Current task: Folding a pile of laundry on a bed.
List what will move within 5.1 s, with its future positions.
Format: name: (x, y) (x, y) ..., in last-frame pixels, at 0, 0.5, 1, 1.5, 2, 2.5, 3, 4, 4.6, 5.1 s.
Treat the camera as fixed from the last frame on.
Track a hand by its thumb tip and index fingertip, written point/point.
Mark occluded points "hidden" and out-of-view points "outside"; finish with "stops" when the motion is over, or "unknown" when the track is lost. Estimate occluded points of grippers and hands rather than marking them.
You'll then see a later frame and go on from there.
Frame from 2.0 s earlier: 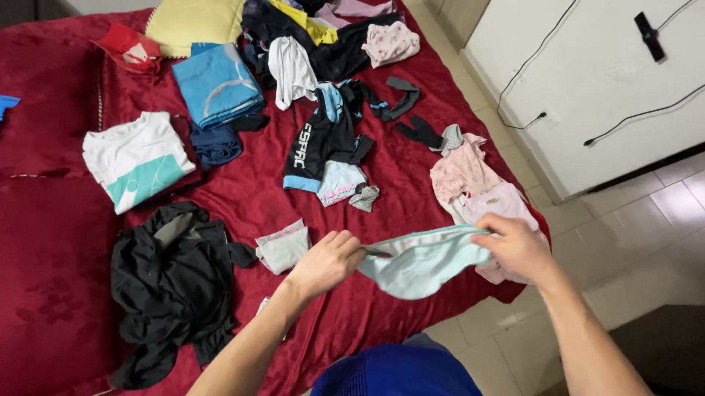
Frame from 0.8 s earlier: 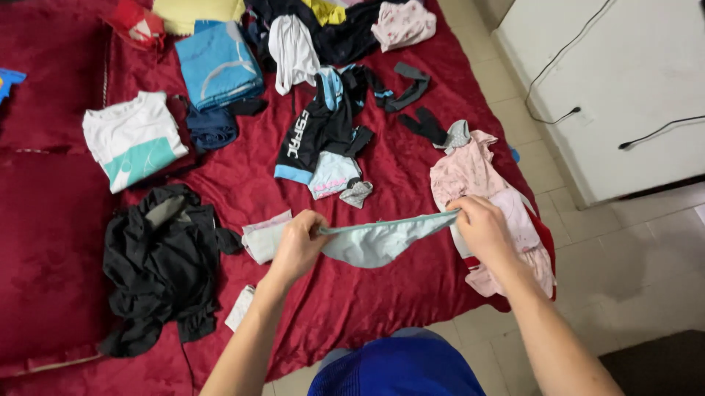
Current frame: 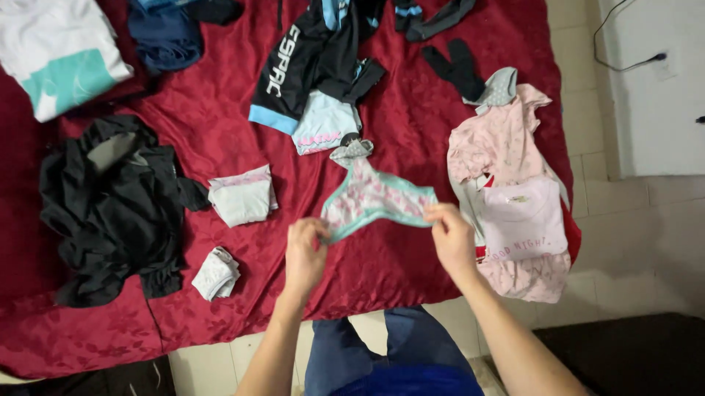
mint underwear with pink pattern: (372, 200) (371, 217) (370, 216) (367, 208) (366, 225) (366, 212) (366, 229) (366, 224) (361, 225) (368, 225)
left hand: (320, 244)/(323, 236) (359, 239)/(364, 226) (364, 219)/(367, 197) (355, 211)/(354, 193) (339, 234)/(329, 242) (380, 249)/(376, 227) (377, 268)/(374, 252) (343, 242)/(341, 243) (328, 236)/(329, 239) (334, 251)/(336, 233)
right hand: (440, 220)/(433, 216) (396, 240)/(383, 229) (378, 206)/(373, 192) (380, 209)/(378, 196) (392, 233)/(400, 234) (384, 207)/(389, 191) (364, 243)/(358, 229) (368, 246)/(374, 227) (367, 241)/(372, 233) (399, 252)/(393, 230)

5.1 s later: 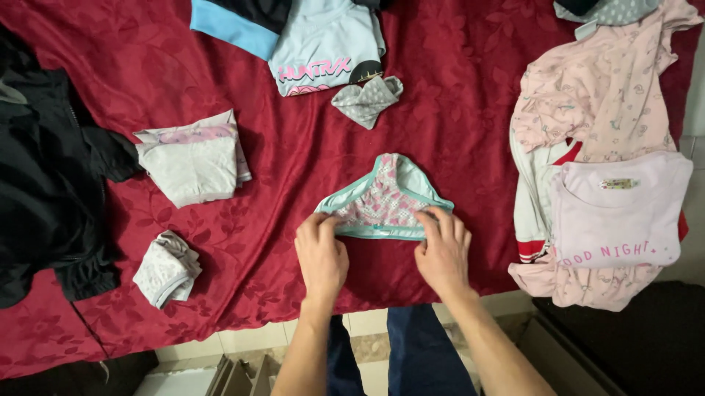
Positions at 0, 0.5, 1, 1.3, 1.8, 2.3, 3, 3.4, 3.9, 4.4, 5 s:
mint underwear with pink pattern: (383, 205) (394, 218) (386, 186) (387, 176) (385, 187) (376, 195) (386, 200) (322, 262) (290, 293) (258, 307) (178, 343)
left hand: (334, 242)/(336, 218) (303, 210)/(308, 214) (313, 178)/(314, 182) (319, 179)/(313, 172) (384, 223)/(388, 221) (384, 230)/(388, 229) (385, 244)/(395, 232) (341, 239)/(352, 217) (279, 235)/(305, 213) (3, 335)/(179, 233) outside
right hand: (425, 242)/(419, 213) (476, 207)/(469, 206) (453, 166)/(451, 171) (465, 161)/(468, 146) (434, 175)/(438, 146) (384, 188)/(378, 174) (401, 234)/(390, 225) (328, 329)/(309, 298) (309, 368)/(305, 377) (384, 312)/(398, 320) (338, 351)/(355, 384)

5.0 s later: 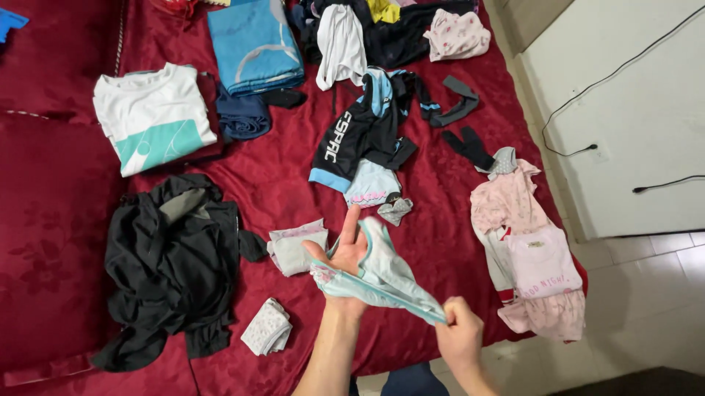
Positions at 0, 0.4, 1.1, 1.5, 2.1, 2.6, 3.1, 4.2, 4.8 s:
mint underwear with pink pattern: (380, 275) (396, 280) (468, 316) (446, 308) (441, 299) (437, 295) (436, 250) (405, 266) (415, 265)
left hand: (300, 245)/(357, 208) (316, 236)/(372, 224) (433, 301)/(440, 271) (409, 304)/(396, 298) (383, 277)/(394, 255) (383, 278)/(385, 272) (382, 261)/(384, 258) (397, 244)/(399, 249) (390, 251)/(385, 240)
right hand: (436, 308)/(451, 317) (458, 301)/(455, 288) (464, 338)/(484, 339) (501, 316)/(503, 299) (509, 291)/(504, 278) (499, 288)/(492, 273) (486, 258)/(485, 256) (426, 268)/(427, 264) (444, 270)/(451, 259)

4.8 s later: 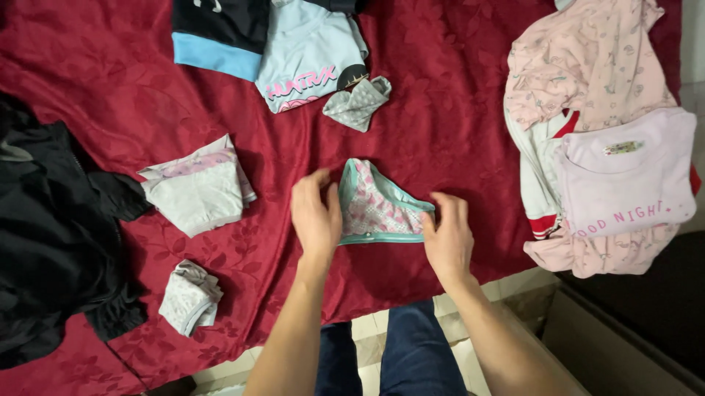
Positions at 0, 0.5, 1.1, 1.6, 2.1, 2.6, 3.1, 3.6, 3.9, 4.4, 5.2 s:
mint underwear with pink pattern: (377, 209) (376, 216) (373, 214) (383, 212) (375, 213) (373, 219) (374, 209) (373, 204) (378, 212) (383, 225) (334, 248)
left hand: (336, 187)/(328, 169) (325, 233)/(312, 240) (332, 240)/(325, 213) (330, 233)/(325, 232) (320, 239)/(318, 219) (324, 240)/(314, 250) (370, 249)/(363, 237) (394, 243)/(390, 213) (390, 246)/(386, 225) (373, 237)/(349, 215) (319, 257)/(321, 263)
right hand: (423, 213)/(436, 194) (449, 217)/(447, 212) (396, 235)/(391, 224) (368, 249)/(352, 227) (373, 249)/(355, 230) (431, 217)/(444, 222) (385, 242)/(378, 220) (371, 185)/(375, 145) (380, 226)/(377, 220) (395, 268)/(378, 243) (355, 262)/(351, 245)

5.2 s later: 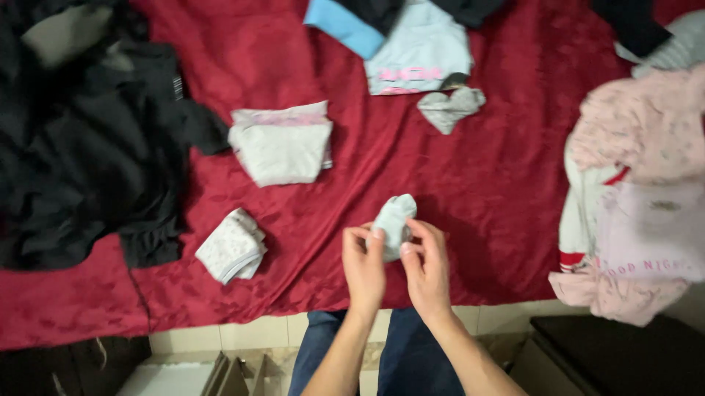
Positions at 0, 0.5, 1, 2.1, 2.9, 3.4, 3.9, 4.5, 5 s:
mint underwear with pink pattern: (393, 224) (230, 259) (195, 257) (227, 229) stops
grey polka-dot sock: (451, 108) (451, 108) (451, 108) (451, 108) (470, 88) (495, 113) (518, 165) (506, 308) (507, 268)
grey polka-dot sock: hidden hidden hidden hidden outside outside (593, 297) outside outside
left hand: (374, 231)/(372, 238) (208, 315)/(206, 296) (189, 275)/(177, 264) (362, 238)/(319, 198) (502, 81)/(503, 67) (547, 98)/(527, 75) (576, 193)/(554, 192) outside/(463, 379) (437, 315)/(439, 295)
right hand: (410, 242)/(411, 225) (247, 254)/(244, 232) (224, 254)/(212, 233) (389, 206)/(388, 182) outside outside (602, 253)/(601, 228) outside outside

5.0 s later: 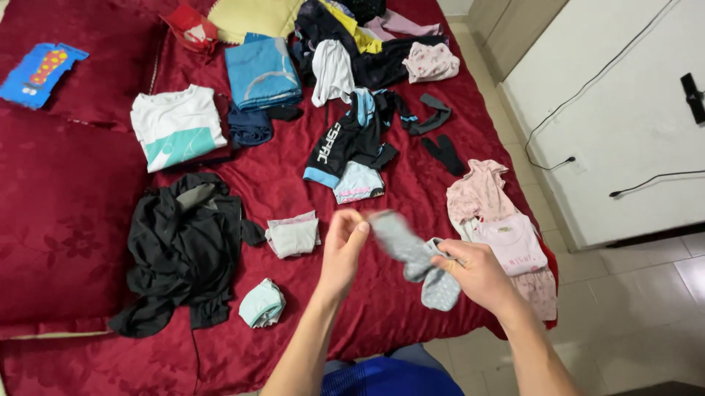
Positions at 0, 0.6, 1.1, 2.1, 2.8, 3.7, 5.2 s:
grey polka-dot sock: (401, 243) (363, 224) (396, 241) (408, 268) (391, 230) (421, 229) (431, 214)
grey polka-dot sock: (442, 282) (444, 249) (431, 252) (422, 251) (399, 225) (434, 221) (460, 196)
left hand: (362, 219)/(365, 224) (352, 212)/(360, 207) (390, 226)/(397, 235) (411, 256)/(406, 230) (396, 243)/(390, 233) (433, 235)/(431, 232) (445, 196)/(447, 192)
right hand: (433, 260)/(441, 255) (451, 243)/(442, 235) (436, 236)/(425, 227) (430, 234)/(427, 222) (411, 245)/(413, 241) (442, 231)/(438, 229) (472, 222)/(471, 213)

